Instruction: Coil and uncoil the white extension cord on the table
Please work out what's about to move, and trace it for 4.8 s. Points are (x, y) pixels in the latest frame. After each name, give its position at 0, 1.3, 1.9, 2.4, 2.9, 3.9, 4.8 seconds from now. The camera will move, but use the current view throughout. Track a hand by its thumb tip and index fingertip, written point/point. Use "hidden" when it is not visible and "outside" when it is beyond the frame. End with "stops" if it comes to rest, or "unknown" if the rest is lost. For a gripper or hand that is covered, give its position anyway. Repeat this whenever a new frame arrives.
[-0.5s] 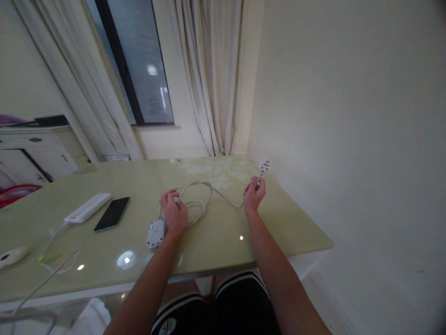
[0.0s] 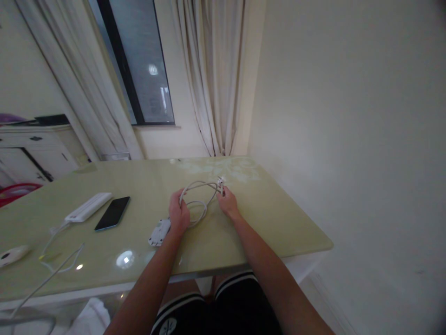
white extension cord with plug and socket block: (195, 203) (212, 202) (207, 193) (211, 202) (196, 193) (210, 202) (209, 201)
left hand: (183, 200)/(187, 191) (223, 204)/(223, 205) (201, 153)/(205, 154) (205, 155)/(213, 149) unknown
right hand: (218, 194)/(218, 189) (237, 188)/(237, 185) (222, 185)/(224, 181) (223, 182)/(211, 186) (205, 203)/(205, 202) (227, 185)/(228, 183) (221, 185)/(217, 183)

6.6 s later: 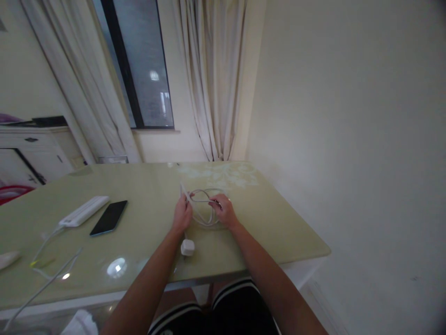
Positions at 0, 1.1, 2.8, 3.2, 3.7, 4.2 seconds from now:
white extension cord with plug and socket block: (203, 209) (195, 217) (192, 219) (200, 214) (211, 219) (213, 231)
left hand: (190, 201)/(193, 196) (192, 208)/(198, 200) (196, 207)/(200, 205) (197, 203)/(197, 207) (196, 204)/(194, 214) (186, 237)/(187, 243)
right hand: (209, 203)/(208, 203) (227, 171)/(226, 172) (206, 180)/(208, 180) (222, 163)/(224, 169) (288, 133)/(286, 139) (335, 117)/(323, 123)

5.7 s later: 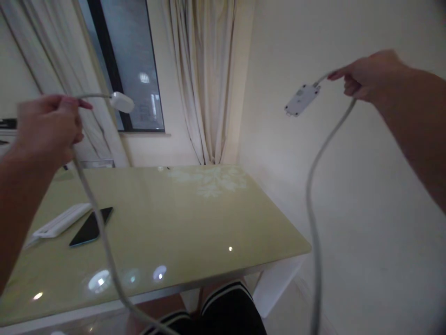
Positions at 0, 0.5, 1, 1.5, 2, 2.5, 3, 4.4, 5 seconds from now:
white extension cord with plug and socket block: hidden hidden (202, 187) (201, 189) (198, 194) (193, 198) (197, 200) (196, 216) (198, 217)

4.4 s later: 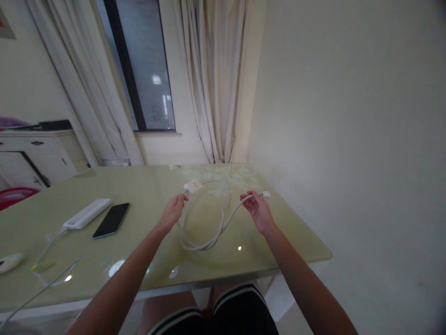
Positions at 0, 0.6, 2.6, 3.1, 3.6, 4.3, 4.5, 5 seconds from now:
white extension cord with plug and socket block: (208, 216) (210, 217) hidden (234, 174) (202, 192) (204, 193) (201, 194) (205, 190)
left hand: (183, 194)/(186, 201) (188, 254)/(196, 238) unknown
right hand: (253, 191)/(249, 194) (250, 183)/(245, 179) unknown

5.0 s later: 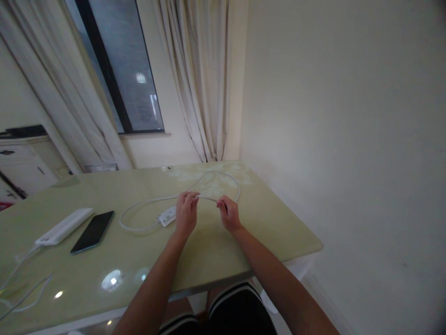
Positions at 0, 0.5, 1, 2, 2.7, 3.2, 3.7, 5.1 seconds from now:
white extension cord with plug and socket block: (194, 191) (184, 193) (186, 200) (180, 201) (173, 204) (161, 205) (181, 206) (156, 200)
left hand: (199, 198)/(199, 195) (126, 185)/(134, 191) (213, 214)/(214, 212) (181, 198)/(190, 197) (157, 192)/(155, 197) (145, 192)/(149, 196) (206, 206)/(206, 211) (123, 186)/(125, 206)
right hand: (219, 200)/(218, 208) (212, 200)/(215, 207) (207, 206)/(210, 209) (205, 206)/(205, 210) (196, 230)/(206, 223) (199, 207)/(210, 215) (209, 200)/(206, 207) (201, 214)/(204, 217)

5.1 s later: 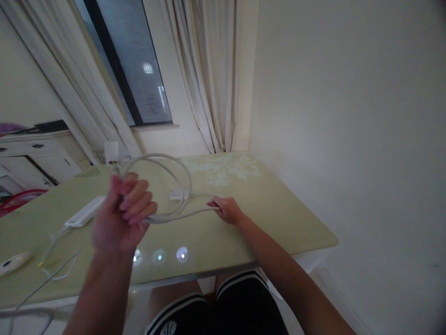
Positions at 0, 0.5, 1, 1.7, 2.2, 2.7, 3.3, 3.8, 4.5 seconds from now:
white extension cord with plug and socket block: (164, 191) (176, 204) (197, 197) (173, 200) (137, 197) (190, 202) (205, 215) (208, 209) (196, 198)
left hand: (128, 176)/(132, 196) (163, 194)/(156, 207) (196, 186)/(201, 188) (135, 186)/(133, 199) (55, 178)/(59, 201) (166, 182)/(163, 195) (195, 194)/(196, 206) (192, 191)/(197, 199) (196, 182)/(203, 188)
right hand: (209, 205)/(212, 208) (220, 201)/(225, 205) (209, 199)/(204, 193) (222, 191)/(222, 190) (252, 184)/(255, 186) (242, 166)/(249, 167) (214, 158)/(220, 164) (215, 148)/(212, 151) (186, 237)/(197, 237)

